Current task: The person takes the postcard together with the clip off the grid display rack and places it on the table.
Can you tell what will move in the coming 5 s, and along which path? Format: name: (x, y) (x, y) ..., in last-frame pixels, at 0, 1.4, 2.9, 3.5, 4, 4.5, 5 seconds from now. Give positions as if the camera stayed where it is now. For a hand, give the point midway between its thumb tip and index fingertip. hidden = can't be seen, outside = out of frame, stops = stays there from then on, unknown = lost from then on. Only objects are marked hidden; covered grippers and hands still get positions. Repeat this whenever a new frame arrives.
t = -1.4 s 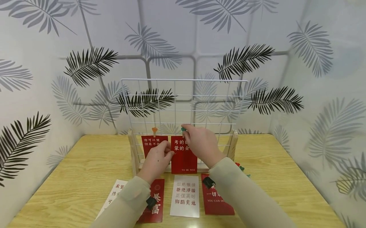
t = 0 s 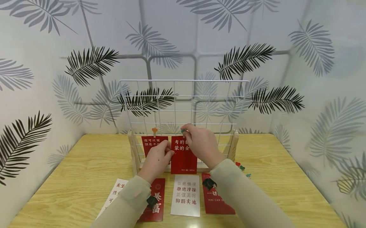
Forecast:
red postcard reading 考的都会 蒙的全对: (184, 155) (182, 156) (177, 157) (166, 158) (156, 158) (143, 162) (132, 167)
teal heart clip: (184, 131) (188, 133) (196, 134) (205, 138) (212, 141) (219, 144) (226, 149)
left hand: (176, 148) (174, 149) (169, 149) (158, 151) (148, 151) (136, 154) (126, 158)
right hand: (184, 129) (188, 130) (195, 131) (203, 134) (210, 137) (216, 140) (224, 144)

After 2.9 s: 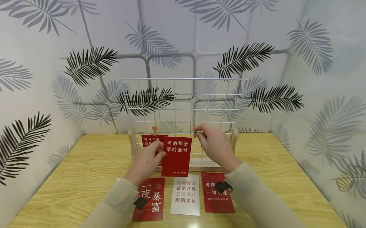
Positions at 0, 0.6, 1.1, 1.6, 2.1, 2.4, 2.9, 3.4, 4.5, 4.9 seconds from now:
red postcard reading 考的都会 蒙的全对: (177, 156) (165, 157) (155, 157) (142, 161) (131, 167) (126, 167) (111, 172) (99, 176) (91, 191) (90, 192)
teal heart clip: (196, 134) (204, 138) (211, 140) (218, 143) (226, 148) (231, 150) (240, 153) (248, 156) (253, 173) (252, 174)
left hand: (169, 149) (158, 150) (148, 151) (135, 154) (126, 158) (121, 159) (108, 162) (98, 165) (92, 176) (92, 177)
right hand: (194, 131) (202, 134) (209, 136) (216, 139) (223, 143) (226, 146) (236, 148) (243, 150) (248, 166) (247, 166)

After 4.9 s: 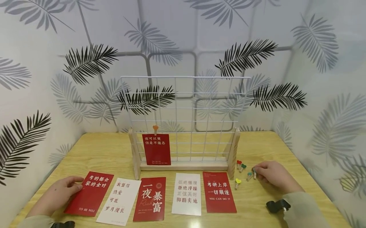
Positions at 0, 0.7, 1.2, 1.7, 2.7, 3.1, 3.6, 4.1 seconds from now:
left hand: (93, 177) (95, 169) (103, 165) (105, 164) (118, 160) (126, 158) (133, 157) (139, 156)
right hand: (249, 165) (248, 160) (245, 152) (241, 151) (225, 151) (218, 150) (214, 149) (206, 147)

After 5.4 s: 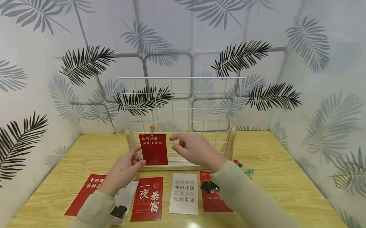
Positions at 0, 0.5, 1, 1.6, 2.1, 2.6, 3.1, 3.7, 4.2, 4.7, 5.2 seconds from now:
red postcard reading 你可以哭 但是不能怂: (154, 149) (154, 150) (156, 152) (155, 154) (153, 154) (152, 154) (150, 155) (148, 156) (146, 157) (141, 158) (136, 158)
orange heart clip: (152, 129) (152, 129) (152, 128) (152, 128) (152, 128) (153, 129) (154, 131) (158, 131) (161, 133) (168, 135) (178, 137)
left hand: (148, 150) (149, 147) (150, 148) (148, 147) (146, 146) (146, 146) (145, 147) (143, 148) (140, 149) (136, 149) (130, 149)
right hand: (173, 141) (160, 134) (154, 128) (155, 130) (156, 128) (157, 128) (157, 129) (161, 128) (164, 131) (170, 133) (179, 135)

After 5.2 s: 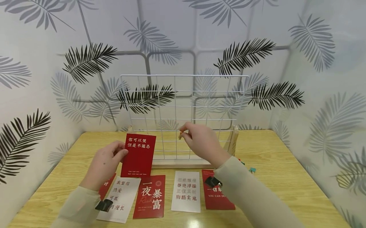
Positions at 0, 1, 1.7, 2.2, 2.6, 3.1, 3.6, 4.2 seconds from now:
red postcard reading 你可以哭 但是不能怂: (138, 156) (121, 154) (110, 151) (105, 148) (108, 146) (115, 146) (119, 147) (122, 150)
orange heart clip: (181, 136) (203, 142) (223, 150) (234, 153) (243, 156) (251, 163) (259, 168) (258, 173)
left hand: (133, 147) (116, 146) (106, 144) (101, 141) (105, 138) (112, 139) (118, 140) (122, 143)
right hand: (182, 133) (203, 139) (222, 145) (233, 147) (239, 150) (246, 156) (253, 162) (253, 165)

